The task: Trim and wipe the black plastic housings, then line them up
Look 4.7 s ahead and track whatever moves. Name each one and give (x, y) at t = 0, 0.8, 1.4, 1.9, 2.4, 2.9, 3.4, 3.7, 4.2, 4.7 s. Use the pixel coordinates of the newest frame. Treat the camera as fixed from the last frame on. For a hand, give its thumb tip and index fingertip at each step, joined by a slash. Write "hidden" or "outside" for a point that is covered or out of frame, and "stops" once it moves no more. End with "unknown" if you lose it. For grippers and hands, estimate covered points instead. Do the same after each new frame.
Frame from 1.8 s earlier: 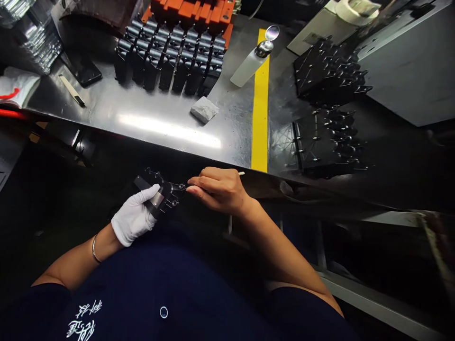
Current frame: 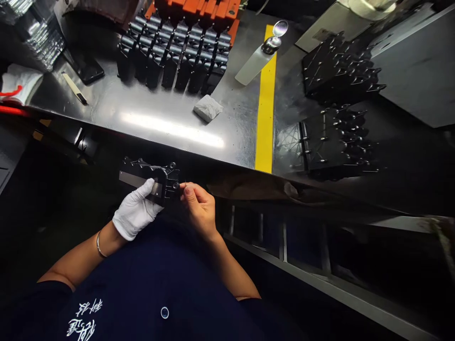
black plastic housing: (149, 181) (153, 184) (152, 185) (153, 183) (131, 175) (131, 177) (138, 178) (137, 176) (139, 178) (152, 186)
thin trimming knife: (189, 188) (190, 191) (190, 192) (189, 180) (187, 195) (186, 194) (191, 188) (189, 189) (201, 202) (211, 198)
left hand: (150, 183)/(158, 176) (149, 184)/(154, 178) (153, 188)/(161, 180) (157, 191)/(160, 186) (159, 187)/(155, 170) (160, 189)/(156, 171) (159, 188)/(158, 188) (158, 196)/(159, 189) (161, 193)/(161, 195) (166, 193)/(168, 188)
right hand: (185, 186)/(176, 190) (187, 193)/(177, 193) (185, 193)/(176, 193) (190, 178)/(182, 179) (182, 196)/(174, 204) (181, 194)/(176, 206) (187, 184)/(188, 179) (186, 189)/(181, 193) (178, 202)/(181, 210) (180, 212)/(193, 213)

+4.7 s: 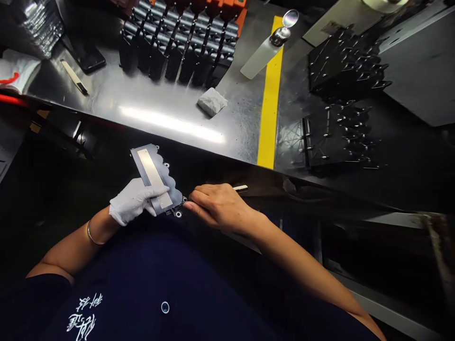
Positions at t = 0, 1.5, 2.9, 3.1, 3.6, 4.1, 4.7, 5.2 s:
black plastic housing: (156, 180) (166, 206) (167, 214) (169, 214) (170, 215) (168, 212) (172, 222) (168, 213)
thin trimming knife: (215, 192) (202, 191) (191, 197) (192, 199) (193, 205) (194, 203) (202, 216) (194, 213)
left hand: (170, 187)/(171, 182) (171, 185)/(172, 188) (174, 194)/(175, 198) (177, 195)/(175, 199) (178, 195)/(174, 200) (174, 192)/(172, 196) (180, 201)/(177, 206) (176, 192)/(174, 197)
right hand: (184, 206)/(197, 208) (188, 189)/(180, 188) (187, 198)/(188, 212) (188, 200)/(190, 212) (189, 207)/(194, 221) (192, 204)/(187, 213) (196, 222)/(205, 238) (183, 225)/(196, 216)

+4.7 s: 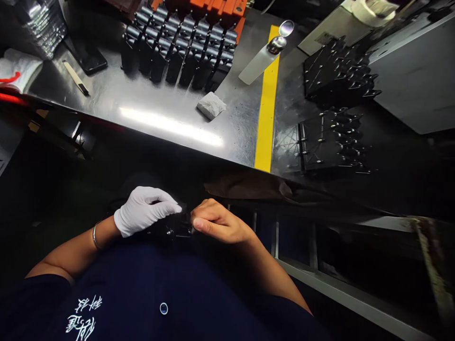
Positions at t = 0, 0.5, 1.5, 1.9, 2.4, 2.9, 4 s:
black plastic housing: (171, 223) (167, 213) (168, 196) (160, 195) (160, 197) (168, 196) (237, 115)
thin trimming knife: (200, 217) (192, 215) (198, 209) (207, 191) (194, 192) (195, 200) hidden
left hand: (179, 202)/(176, 207) (176, 193)/(173, 198) (174, 171)/(166, 186) (169, 164)/(164, 182) (170, 165)/(167, 185) (170, 168)/(162, 185) (170, 153)/(166, 149)
right hand: (195, 223)/(203, 239) (182, 226)/(195, 217) (194, 209)/(196, 220) (193, 183)/(191, 189) (188, 193)/(186, 204) (189, 199)/(196, 216) (240, 117)/(244, 109)

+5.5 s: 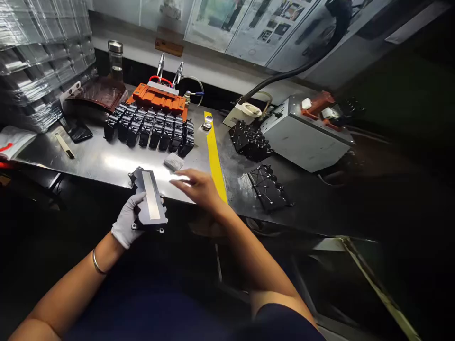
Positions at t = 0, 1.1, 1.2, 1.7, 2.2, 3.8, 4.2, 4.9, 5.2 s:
black plastic housing: (149, 198) (156, 210) (155, 211) (150, 207) (149, 202) (149, 201) (148, 203) (146, 203) (141, 201)
folded grey wiping cloth: (173, 162) (205, 125) (191, 136) (160, 180) (160, 175) (161, 176) (171, 165) (166, 171) (173, 156)
left hand: (148, 192)/(159, 194) (136, 189)/(155, 201) (136, 189)/(155, 201) (137, 186)/(155, 195) (136, 185)/(156, 194) (135, 180)/(156, 191) (132, 185)/(153, 193) (132, 183)/(154, 197) (127, 183)/(145, 191)
right hand: (171, 184)/(171, 176) (201, 130)/(208, 127) (187, 146)/(192, 138) (158, 191)/(159, 179) (156, 190)/(158, 176) (163, 189)/(164, 176) (170, 173)/(175, 162) (164, 180)/(166, 168) (171, 165)/(178, 153)

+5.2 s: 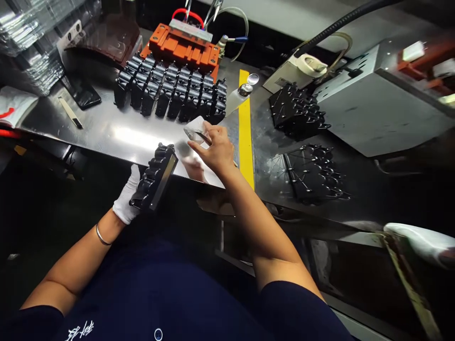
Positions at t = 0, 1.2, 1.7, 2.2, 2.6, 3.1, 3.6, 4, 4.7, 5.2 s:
black plastic housing: (155, 179) (162, 189) (161, 189) (162, 188) (160, 188) (160, 186) (160, 187) (161, 186) (163, 194) (160, 203)
thin trimming knife: (213, 166) (206, 171) (204, 180) (207, 182) (209, 175) (209, 171) (204, 174) (203, 175) (201, 185) (203, 202)
left hand: (142, 161)/(161, 171) (162, 188)/(159, 170) (162, 188)/(161, 170) (162, 188)/(160, 170) (161, 187)/(161, 169) (161, 186)/(159, 167) (161, 187)/(159, 167) (160, 186)/(157, 166) (161, 201)/(164, 179) (145, 214)/(147, 204)
right hand: (193, 141)/(203, 126) (181, 161)/(186, 167) (182, 173)/(188, 178) (180, 179)/(187, 183) (179, 176)/(189, 180) (179, 174)/(189, 178) (178, 175)/(187, 180) (180, 177)/(187, 181) (187, 182)/(191, 185) (186, 201)/(186, 201)

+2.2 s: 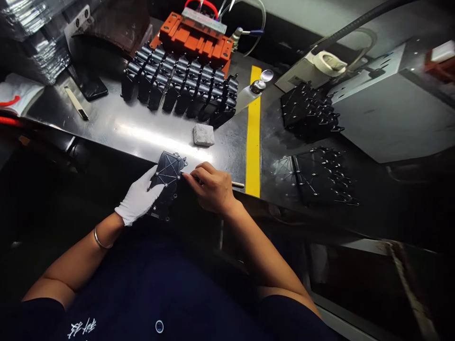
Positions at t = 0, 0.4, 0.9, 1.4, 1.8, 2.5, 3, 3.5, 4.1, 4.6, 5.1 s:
black plastic housing: (166, 185) (165, 184) (165, 183) (165, 183) (166, 183) (167, 191) (164, 200) (147, 199) (149, 212) (149, 218) (149, 229)
thin trimming knife: (213, 180) (215, 173) (216, 170) (210, 172) (209, 173) (208, 183) (209, 200) (179, 205) (177, 212) (178, 214) (192, 206)
left hand: (167, 184)/(165, 166) (166, 184)/(167, 165) (166, 182)/(164, 163) (166, 183)/(165, 163) (165, 183)/(162, 162) (166, 198)/(169, 175) (149, 210)/(151, 199) (141, 196)/(142, 184) (148, 213)/(147, 198) (146, 220)/(146, 207) (144, 228)/(144, 214)
right hand: (186, 176)/(192, 181) (185, 173)/(194, 177) (184, 171)/(195, 176) (184, 172)/(192, 177) (185, 174)/(192, 179) (193, 180)/(196, 182) (191, 198)/(191, 199) (179, 211)/(170, 206) (170, 213)/(165, 208) (172, 216)/(167, 212) (185, 206)/(179, 202)

